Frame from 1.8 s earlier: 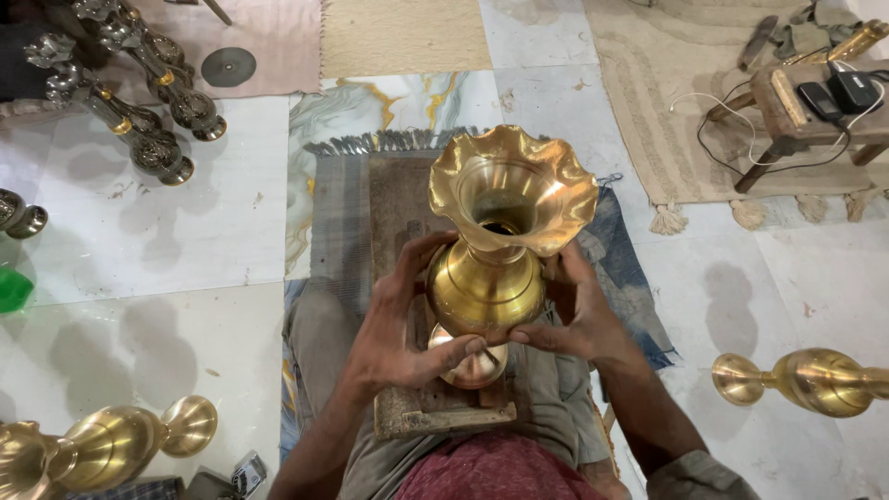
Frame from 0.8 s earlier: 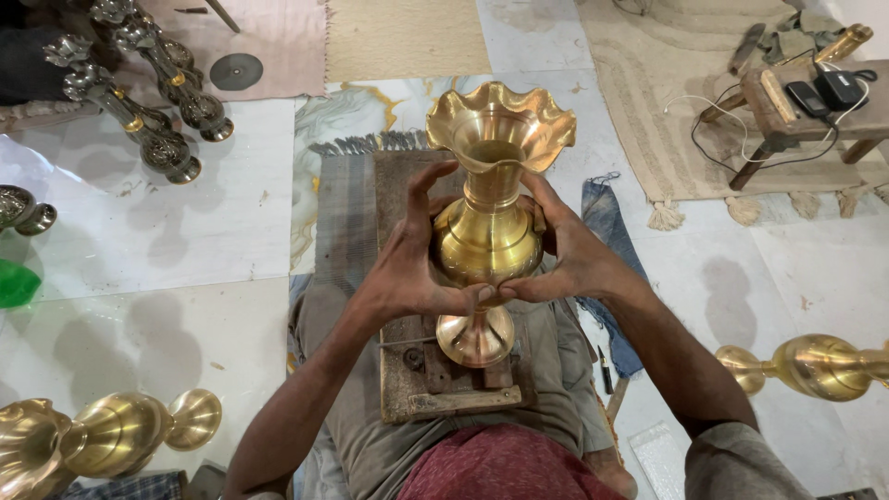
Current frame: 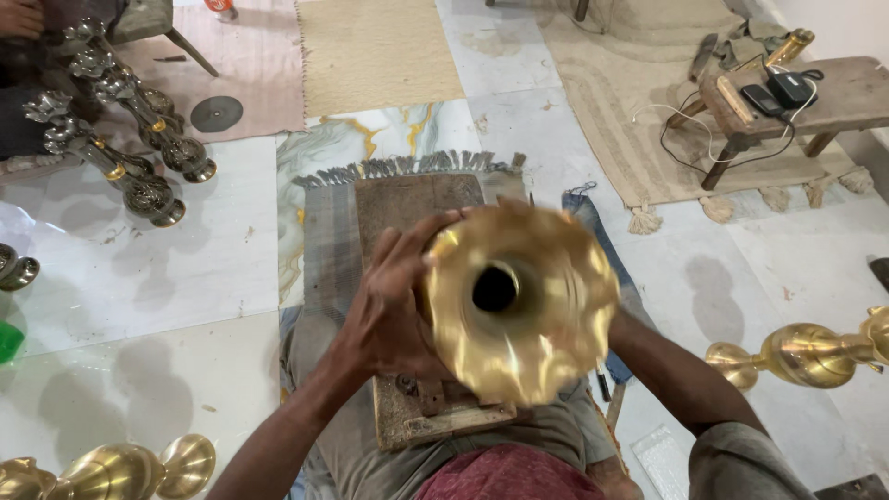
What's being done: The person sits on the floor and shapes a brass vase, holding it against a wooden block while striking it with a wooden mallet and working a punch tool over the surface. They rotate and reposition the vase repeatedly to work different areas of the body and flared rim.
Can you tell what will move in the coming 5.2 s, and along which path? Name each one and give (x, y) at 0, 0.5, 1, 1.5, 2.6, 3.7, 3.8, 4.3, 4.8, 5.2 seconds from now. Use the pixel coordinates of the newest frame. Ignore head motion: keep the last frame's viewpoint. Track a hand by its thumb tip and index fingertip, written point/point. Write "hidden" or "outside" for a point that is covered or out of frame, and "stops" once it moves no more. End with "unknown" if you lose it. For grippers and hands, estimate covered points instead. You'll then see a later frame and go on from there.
brass vase with fluted rim: (493, 299) (470, 299) (458, 347) (460, 354) (461, 353) (463, 363) (462, 362) (370, 306) (447, 317) (453, 315)
pointed metal punch tool with brown handle: hidden (543, 271) (527, 346) (525, 354) (517, 363) (517, 342) (517, 342) (492, 273) (523, 401) (500, 399)
left hand: (471, 361)/(446, 243) (462, 346)/(462, 322) (458, 401)/(460, 402) (468, 418)/(462, 405) (475, 410)/(464, 396) (476, 403)/(470, 402) (482, 400)/(473, 406) (318, 370)/(325, 333) (405, 254)/(431, 252) (446, 246)/(453, 244)
right hand: (491, 332)/(485, 232) (510, 372)/(507, 279) (492, 414)/(491, 370) (499, 406)/(501, 368) (488, 365)/(497, 361) (501, 349)/(503, 347) (507, 343)/(507, 338) (467, 300)/(463, 271) (486, 405)/(494, 371) (466, 402)/(478, 386)

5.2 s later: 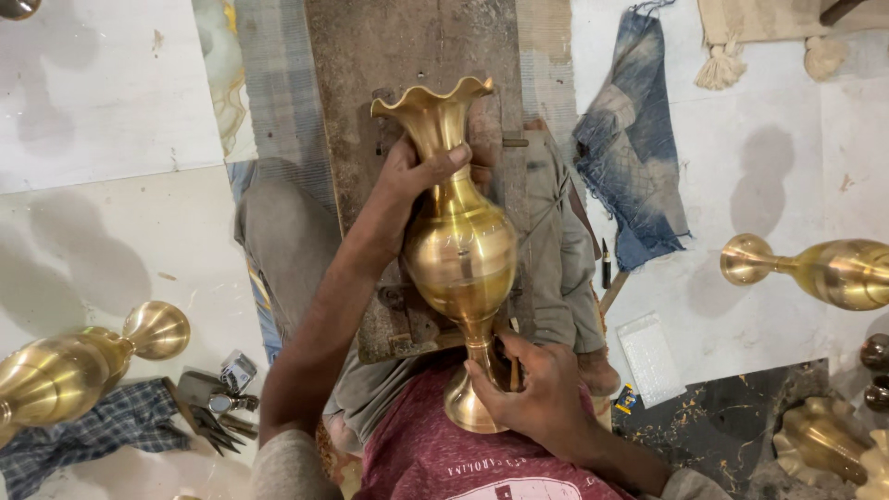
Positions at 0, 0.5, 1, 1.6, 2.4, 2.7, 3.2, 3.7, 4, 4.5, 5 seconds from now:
brass vase with fluted rim: (461, 257) (463, 229) (462, 230) (458, 231) (456, 237) (448, 236) (442, 237) (444, 233) (445, 230) (449, 231) (452, 231)
pointed metal punch tool with brown handle: (514, 368) (495, 353) (492, 357) (508, 339) (530, 257) (537, 244) (528, 253) (519, 245) (513, 247) (512, 260) (516, 277)
left hand: (462, 155)/(470, 136) (471, 124)/(474, 114) (472, 128)/(478, 117) (475, 133)/(466, 103) (472, 137)/(467, 108) (465, 139)/(460, 102) (457, 144)/(457, 105) (462, 139)/(457, 103) (464, 138)/(459, 105) (469, 136)/(460, 105) (472, 138)/(462, 110)
right hand: (470, 368)/(487, 345) (461, 342)/(486, 312) (453, 338)/(481, 324) (456, 339)/(465, 322) (509, 247)/(512, 239) (522, 245)/(519, 232) (492, 239)/(507, 237) (476, 230)/(503, 236) (466, 228)/(494, 237) (466, 236)/(499, 248) (477, 252)/(501, 264)

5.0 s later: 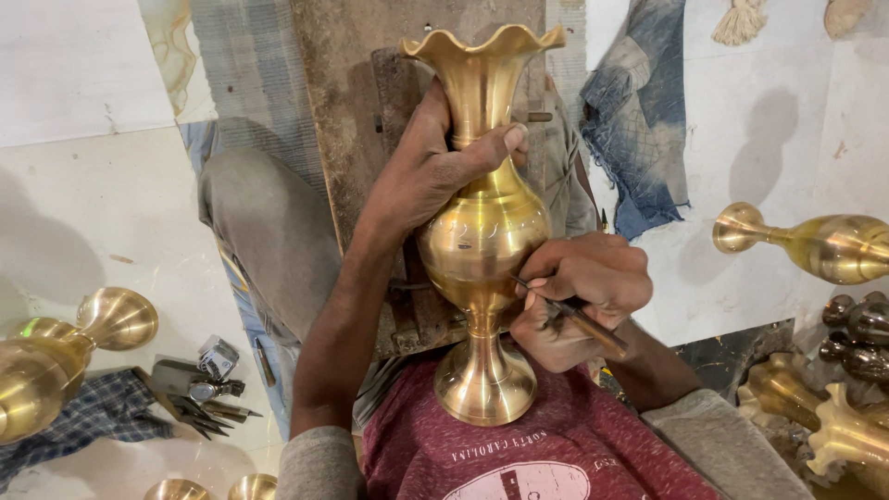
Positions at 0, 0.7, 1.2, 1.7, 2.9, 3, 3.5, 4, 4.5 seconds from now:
brass vase with fluted rim: (483, 243) (486, 241) (484, 240) (485, 247) (576, 260) (578, 263) (595, 257) (616, 253) (613, 267)
pointed metal punch tool with brown handle: (572, 312) (568, 326) (568, 348) (597, 314) (660, 354) (663, 360) (659, 330) (684, 278) (734, 291)
left hand: (515, 134)/(495, 90) (517, 134)/(501, 92) (518, 136)/(502, 90) (523, 142)/(508, 106) (558, 228)/(567, 158) (561, 239)/(573, 165) (634, 249)/(627, 171) (672, 254)/(671, 168) (679, 316)/(675, 233)
right hand: (524, 280)/(552, 294) (520, 297)/(546, 306) (515, 314)/(542, 324) (573, 292)/(570, 285) (639, 342)/(680, 290) (640, 343)/(688, 296) (634, 325)/(661, 280) (630, 312)/(660, 313) (615, 322)/(718, 306)

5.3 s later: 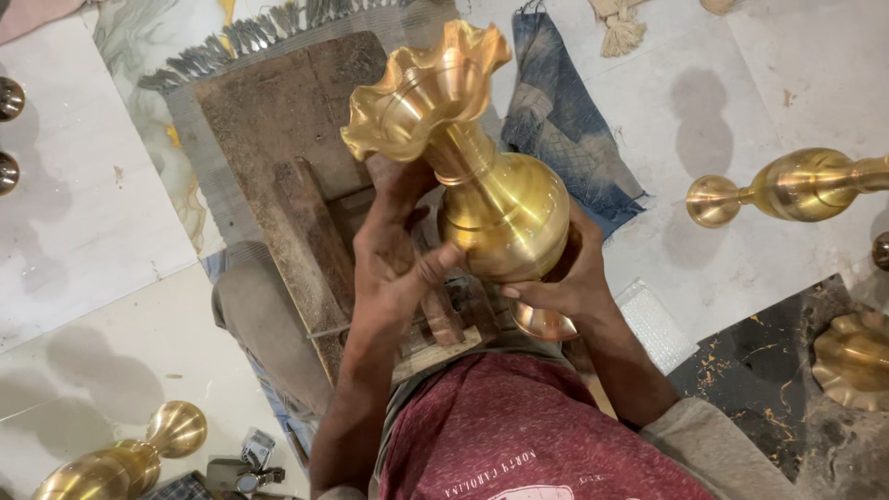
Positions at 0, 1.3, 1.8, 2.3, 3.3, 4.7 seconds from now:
brass vase with fluted rim: (504, 218) (743, 131) (734, 112) stops
brass vase with fluted rim: (94, 481) (94, 481) (94, 481) outside (389, 247) (403, 269)
pointed metal punch tool with brown handle: hidden hidden hidden hidden (477, 288) (399, 267)
left hand: (461, 253)/(424, 156) (220, 338)/(221, 329) (145, 446)/(134, 450) (24, 483)/outside (407, 332)/(393, 285) (390, 332)/(374, 306)
right hand: (508, 291)/(518, 187) (696, 104)/(808, 111) unknown

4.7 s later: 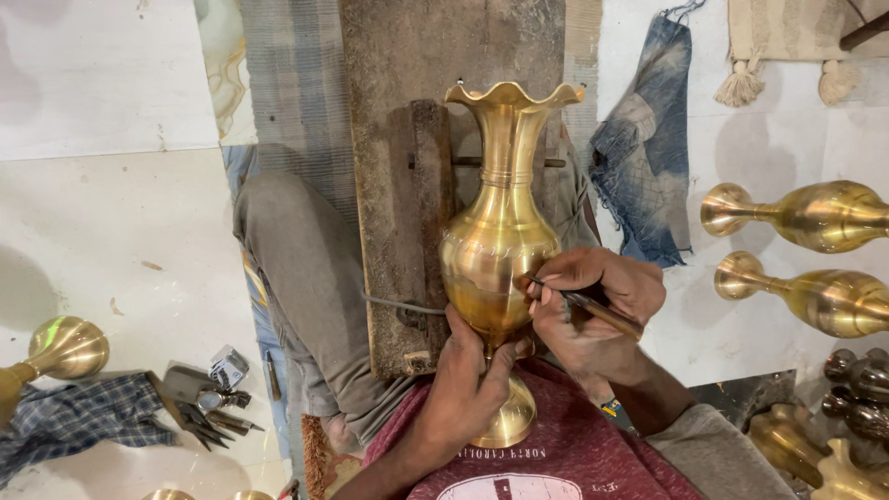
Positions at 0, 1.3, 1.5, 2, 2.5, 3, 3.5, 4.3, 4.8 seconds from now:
brass vase with fluted rim: (499, 264) (500, 264) (501, 265) (503, 263) (503, 264) (506, 270) (688, 301) (684, 352) (709, 389)
pointed metal punch tool with brown handle: (588, 306) (585, 319) (591, 326) (587, 335) (583, 357) (621, 225) hidden hidden hidden
left hand: (505, 346)/(480, 305) (509, 345)/(476, 300) (509, 346)/(471, 294) (510, 349)/(478, 293) (510, 348)/(482, 303) (521, 354)/(486, 300) (654, 442)/(524, 244) (648, 434)/(519, 56) (654, 464)/(588, 88)
right hand: (538, 281)/(552, 285) (540, 285)/(558, 297) (537, 296)/(553, 300) (535, 306)/(559, 314) (536, 328)/(554, 332) (615, 277)/(610, 242) (714, 378)/(723, 181) (663, 402)/(701, 162) (663, 410)/(745, 166)

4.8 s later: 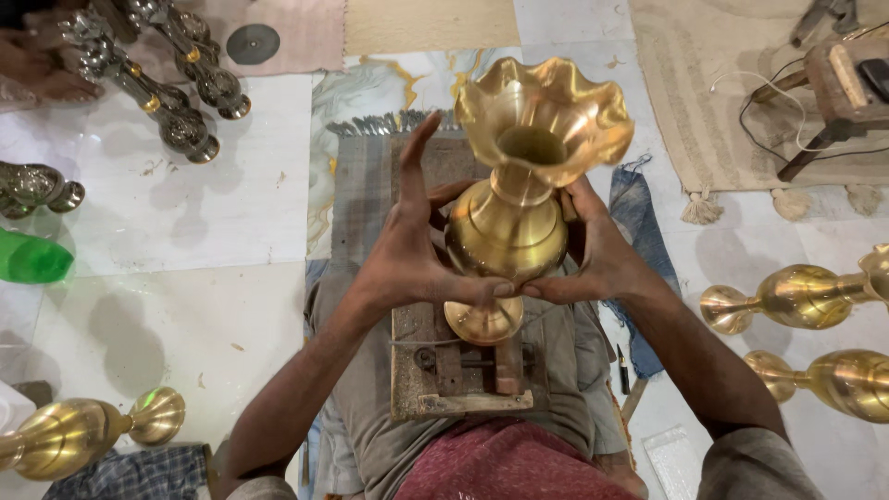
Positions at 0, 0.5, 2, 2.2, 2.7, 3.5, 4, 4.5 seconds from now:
brass vase with fluted rim: (506, 232) (503, 246) (487, 352) (486, 349) stops
pointed metal punch tool with brown handle: hidden hidden (552, 382) (561, 373) (545, 363) (527, 365) (527, 373) (527, 380)
left hand: (504, 291)/(428, 122) (506, 300)/(453, 133) (473, 402)/(484, 409) (477, 408)/(482, 407) (475, 411)/(480, 401) (471, 394)/(476, 392) (470, 391)/(474, 389) (473, 403)/(476, 392)
right hand: (529, 293)/(532, 166) (532, 304)/(519, 216) (519, 412)/(534, 413) (540, 394)/(539, 394) (531, 351)/(528, 342) (500, 349)/(511, 358) (498, 361)/(515, 366) (497, 366)/(515, 374)

